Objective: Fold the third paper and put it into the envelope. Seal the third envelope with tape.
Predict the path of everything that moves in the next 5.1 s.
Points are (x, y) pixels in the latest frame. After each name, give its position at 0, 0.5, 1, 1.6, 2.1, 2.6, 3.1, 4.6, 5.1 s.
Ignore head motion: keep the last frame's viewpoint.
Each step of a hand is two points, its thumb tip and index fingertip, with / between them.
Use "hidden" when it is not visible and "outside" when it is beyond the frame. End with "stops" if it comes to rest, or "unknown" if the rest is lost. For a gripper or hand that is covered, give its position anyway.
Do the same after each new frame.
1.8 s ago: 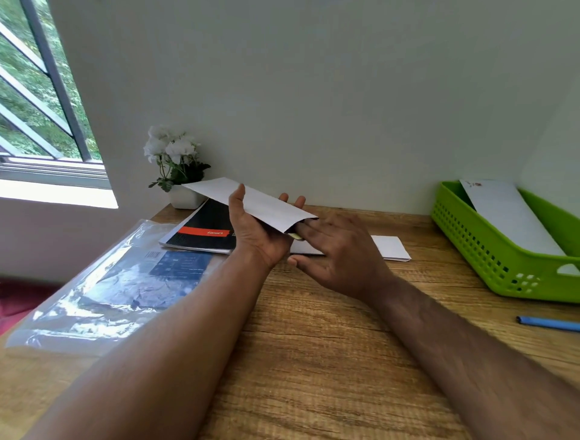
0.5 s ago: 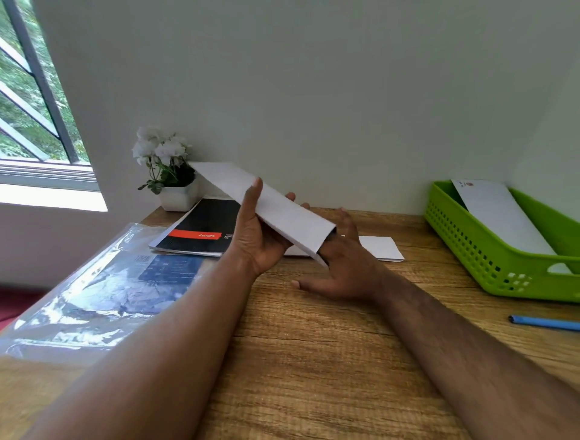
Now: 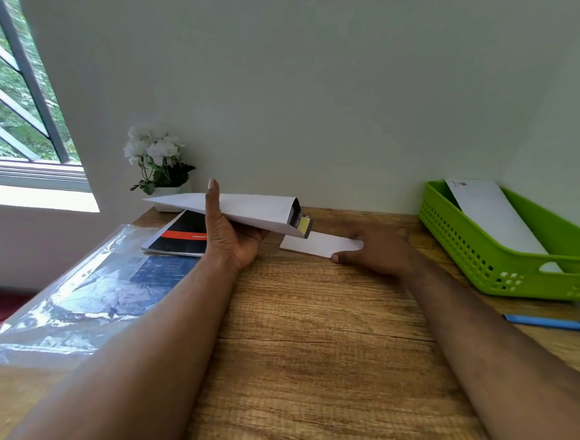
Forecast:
white envelope: (243, 209) (234, 208) (229, 207) (240, 206) (228, 207) (238, 208) (279, 211) (319, 251) (327, 248)
folded white paper: (332, 246) (347, 249) (370, 231) (334, 243) (307, 240) (300, 233) hidden hidden hidden
left hand: (221, 180)/(245, 189) (214, 180)/(236, 190) (209, 179)/(231, 192) (229, 182)/(251, 195) (224, 184)/(244, 196) (236, 186)/(251, 195) (291, 199)/(300, 206) (318, 282)/(318, 231) (330, 280)/(331, 276)
right hand: (332, 252)/(341, 226) (334, 242)/(346, 221) (360, 220)/(357, 223) (321, 228)/(324, 227) (346, 244)/(339, 229) (322, 237)/(326, 213) (312, 248)/(296, 224) (334, 282)/(334, 235) (339, 280)/(342, 234)

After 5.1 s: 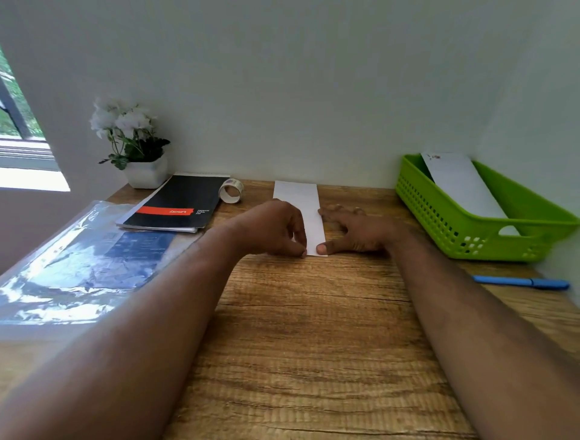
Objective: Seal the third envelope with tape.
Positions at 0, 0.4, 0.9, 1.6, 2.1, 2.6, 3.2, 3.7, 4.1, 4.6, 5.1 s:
white envelope: (301, 216) (299, 202) (289, 188) (286, 236) stops
roll of patterned tape: (231, 191) (231, 191) (234, 190) (238, 189) (245, 199) (277, 198) (295, 205) (289, 206) (294, 210) (291, 206) (287, 205)
left hand: (307, 250)/(308, 246) (300, 222)/(313, 214) (217, 181)/(225, 180) (242, 202)/(231, 181) (240, 199)/(243, 173) (285, 199)/(281, 154) (287, 199)/(284, 209) (276, 200)/(284, 196) (286, 198)/(288, 194) (286, 198)/(287, 188) (280, 195)/(285, 189)
right hand: (316, 250)/(321, 208) (328, 213)/(331, 206) (352, 177)/(381, 152) (301, 224)/(302, 222) (299, 228)/(296, 224) (288, 217)/(286, 208) (303, 202)/(303, 180) (294, 218)/(289, 192) (301, 205)/(298, 190) (298, 213)/(295, 190) (294, 215)/(296, 202)

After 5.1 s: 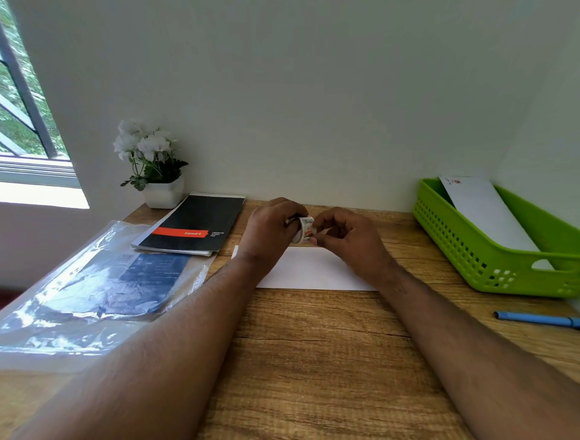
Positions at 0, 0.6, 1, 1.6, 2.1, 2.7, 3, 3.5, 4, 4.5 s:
roll of patterned tape: (304, 230) (299, 246) (300, 245) (298, 241) (297, 239) (294, 236) (293, 234) (275, 223) (272, 219) (269, 216)
small stamp-like piece of tape: hidden hidden hidden hidden hidden hidden (305, 231) (306, 241) (316, 240) (323, 233)
left hand: (296, 220)/(302, 213) (298, 233)/(306, 225) (298, 234)/(306, 224) (295, 229)/(304, 223) (294, 229)/(302, 223) (292, 227)/(299, 221) (289, 224)/(296, 218) (264, 211)/(271, 205) (304, 214)/(304, 201) (326, 238)/(316, 198)
right hand: (310, 241)/(313, 227) (308, 244)/(305, 231) (309, 240)/(305, 233) (312, 235)/(308, 233) (313, 234)/(309, 234) (311, 236)/(306, 234) (311, 236)/(307, 232) (311, 235)/(306, 231) (320, 233)/(312, 227) (324, 228)/(329, 210)

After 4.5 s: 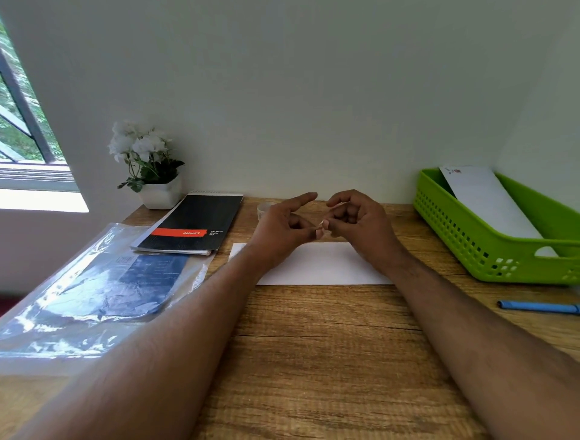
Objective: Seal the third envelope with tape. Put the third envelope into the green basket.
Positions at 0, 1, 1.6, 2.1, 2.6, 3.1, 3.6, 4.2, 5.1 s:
small stamp-like piece of tape: (322, 228) (369, 235) (370, 243) (366, 244) (365, 246) (363, 250) (362, 250) (361, 241) (359, 225)
left hand: (325, 233)/(314, 193) (351, 258)/(351, 221) (346, 258)/(362, 232) (346, 257)/(362, 241) (347, 258)/(363, 243) (347, 258)/(348, 237) (346, 259)/(344, 235) (333, 264)/(310, 229) (326, 247)/(302, 229)
right hand: (322, 223)/(327, 204) (370, 236)/(392, 225) (367, 246)/(385, 233) (365, 248)/(384, 236) (360, 249)/(370, 240) (360, 251)/(356, 241) (359, 250)/(356, 239) (358, 244)/(352, 225) (358, 239)/(360, 230)

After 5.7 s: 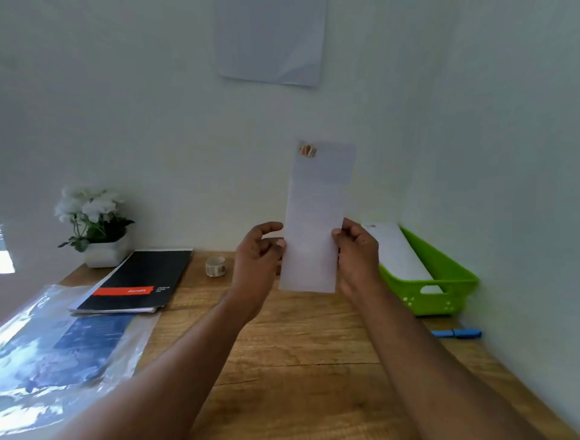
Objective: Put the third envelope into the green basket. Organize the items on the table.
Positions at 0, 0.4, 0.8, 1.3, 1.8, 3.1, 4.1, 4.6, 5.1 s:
white envelope: (316, 218) (419, 171) (396, 239) (392, 253) (391, 247) (340, 237) stops
roll of patterned tape: (216, 267) (216, 267) (216, 267) (216, 267) (216, 267) (211, 268) (203, 268) stops
small stamp-like piece of tape: (308, 151) (409, 110) (370, 202) (372, 228) (376, 228) (363, 232) stops
left hand: (277, 244)/(281, 228) (360, 248)/(347, 232) (365, 253)/(357, 244) (364, 255)/(356, 243) (365, 254)/(357, 243) (181, 291)/(185, 284) (123, 321)/(116, 283) (116, 315)/(105, 274) (115, 311)/(107, 274)
right hand: (333, 232)/(328, 220) (434, 192)/(427, 177) (420, 245)/(408, 234) (380, 246)/(385, 235) (374, 275)/(380, 248) (205, 278)/(211, 260) (147, 313)/(161, 279) (146, 305)/(161, 296) (141, 307)/(157, 299)

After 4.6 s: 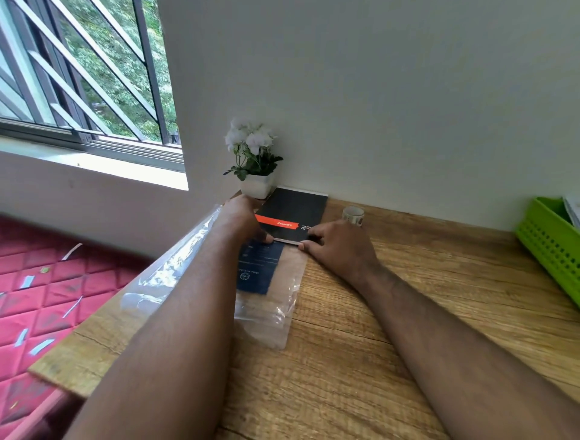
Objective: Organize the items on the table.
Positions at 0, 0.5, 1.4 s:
roll of patterned tape: (353, 216) (353, 216) (419, 211)
left hand: (271, 242)/(261, 203) (269, 239)/(262, 204) (380, 224)/(384, 196)
right hand: (297, 239)/(307, 235) (295, 241)/(304, 236) (411, 217)/(417, 214)

